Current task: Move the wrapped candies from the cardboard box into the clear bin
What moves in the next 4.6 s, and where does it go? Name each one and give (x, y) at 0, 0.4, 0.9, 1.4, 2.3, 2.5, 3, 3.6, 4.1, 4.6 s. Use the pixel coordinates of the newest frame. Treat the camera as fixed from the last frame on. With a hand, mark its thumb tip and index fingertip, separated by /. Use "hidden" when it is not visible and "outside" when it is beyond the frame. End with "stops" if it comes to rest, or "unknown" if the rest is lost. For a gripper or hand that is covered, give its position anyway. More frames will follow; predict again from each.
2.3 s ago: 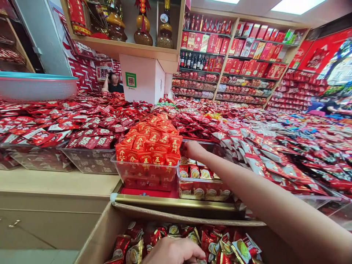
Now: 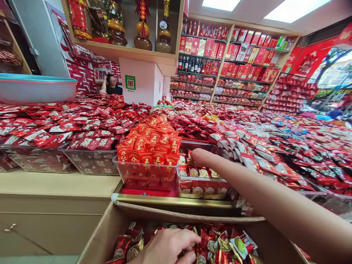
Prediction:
red and gold wrapped candy: hidden hidden hidden hidden (199, 243) (206, 239) (209, 240) (192, 217) (190, 147) (183, 156)
left hand: (192, 256)/(202, 244) (190, 260)/(200, 254) unknown
right hand: (196, 162)/(193, 161) (194, 158)/(192, 156) outside/(192, 262) outside (202, 229)/(199, 234) (209, 219)/(206, 236) (211, 216)/(201, 228) (206, 240)/(197, 242) (195, 145)/(195, 147) (184, 154)/(184, 154)

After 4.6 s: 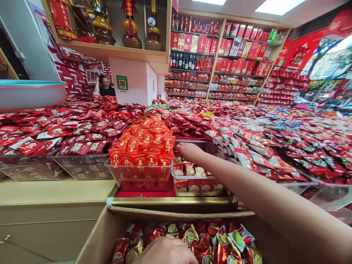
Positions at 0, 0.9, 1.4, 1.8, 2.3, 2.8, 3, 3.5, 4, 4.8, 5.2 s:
red and gold wrapped candy: hidden hidden hidden (188, 236) (191, 231) (199, 150) (181, 159) (180, 158) (181, 155) (180, 158) (185, 160)
right hand: (179, 154)/(179, 154) outside unknown

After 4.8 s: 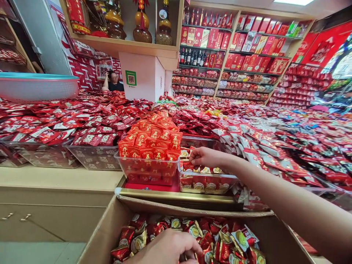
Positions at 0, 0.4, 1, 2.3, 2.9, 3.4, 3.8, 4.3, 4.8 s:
left hand: outside/(204, 258) outside/(204, 263) outside outside unknown
right hand: (191, 165)/(191, 163) (191, 167)/(192, 167) (191, 167)/(192, 165) (192, 172)/(187, 172) (190, 169)/(186, 167) (193, 164)/(187, 158) (199, 169)/(191, 169) (202, 169)/(196, 170) (196, 256)/(192, 248)

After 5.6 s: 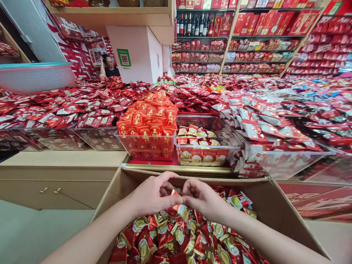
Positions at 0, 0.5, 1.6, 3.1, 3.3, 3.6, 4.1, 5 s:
red and gold wrapped candy: (177, 197) (178, 185) (195, 167) (195, 130) hidden hidden hidden hidden
left hand: (180, 199)/(181, 179) (181, 190)/(180, 170) (184, 173)/(186, 176) unknown
right hand: (182, 201)/(185, 198) (183, 191)/(185, 189) (210, 160)/(205, 159) (198, 144)/(194, 145) (202, 138)/(199, 137) (196, 225)/(187, 204) (186, 216)/(188, 203) (195, 191)/(193, 188)

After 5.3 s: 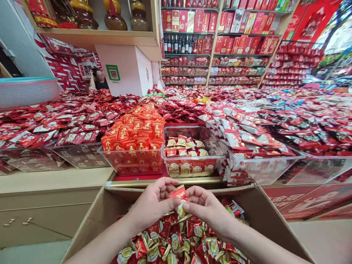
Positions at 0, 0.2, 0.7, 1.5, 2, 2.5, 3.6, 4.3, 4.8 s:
red and gold wrapped candy: (180, 200) (180, 200) (206, 135) (196, 145) hidden hidden hidden hidden hidden
red and gold wrapped candy: hidden hidden hidden hidden hidden hidden (181, 216) (215, 153) (204, 145)
left hand: (181, 196)/(180, 184) (183, 205)/(182, 184) (187, 145)/(190, 140) (182, 154)/(191, 154) (186, 153)/(192, 152) (184, 254)/(186, 259) (186, 217)/(185, 214) (190, 169)/(196, 162) (203, 153)/(198, 157)
right hand: (183, 206)/(184, 200) (183, 209)/(181, 198) (207, 139)/(210, 134) (204, 154)/(203, 155) (206, 149)/(202, 149) (210, 253)/(197, 232) (195, 248)/(192, 232) (225, 154)/(217, 152) (217, 145)/(210, 148)

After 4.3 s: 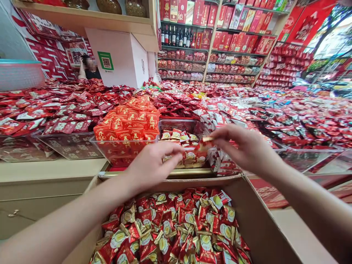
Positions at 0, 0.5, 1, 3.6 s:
red and gold wrapped candy: (205, 144) (196, 139) (196, 140) hidden
left hand: (181, 158)/(187, 153) (195, 146)/(190, 150) (198, 147)/(192, 149) unknown
right hand: (214, 145)/(207, 143) (208, 139)/(202, 141) (206, 143)/(200, 141) unknown

